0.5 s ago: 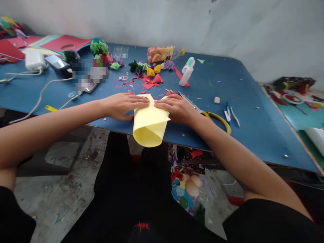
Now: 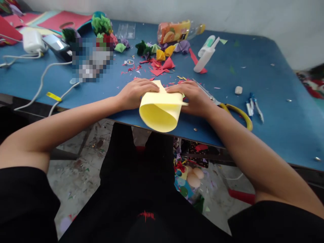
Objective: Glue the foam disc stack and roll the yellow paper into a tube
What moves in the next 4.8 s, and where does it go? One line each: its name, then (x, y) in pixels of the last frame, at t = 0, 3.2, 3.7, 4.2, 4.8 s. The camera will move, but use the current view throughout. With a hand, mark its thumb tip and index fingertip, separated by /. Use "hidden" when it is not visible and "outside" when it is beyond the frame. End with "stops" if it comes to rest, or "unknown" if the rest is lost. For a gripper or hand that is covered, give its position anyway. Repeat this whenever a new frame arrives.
yellow paper wrapped around foam disc stack: (161, 108) hidden hidden hidden (192, 32)
left hand: (155, 98)/(159, 92) (113, 115)/(73, 71) (106, 91)/(104, 76) (104, 88)/(107, 80) (120, 92)/(119, 84)

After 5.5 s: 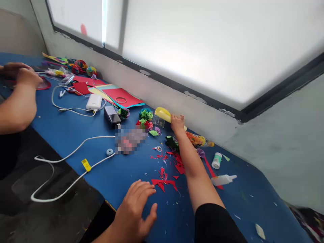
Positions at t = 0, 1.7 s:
yellow paper wrapped around foam disc stack: (167, 116) (187, 139)
left hand: (152, 205)/(159, 193) (156, 205)/(149, 192)

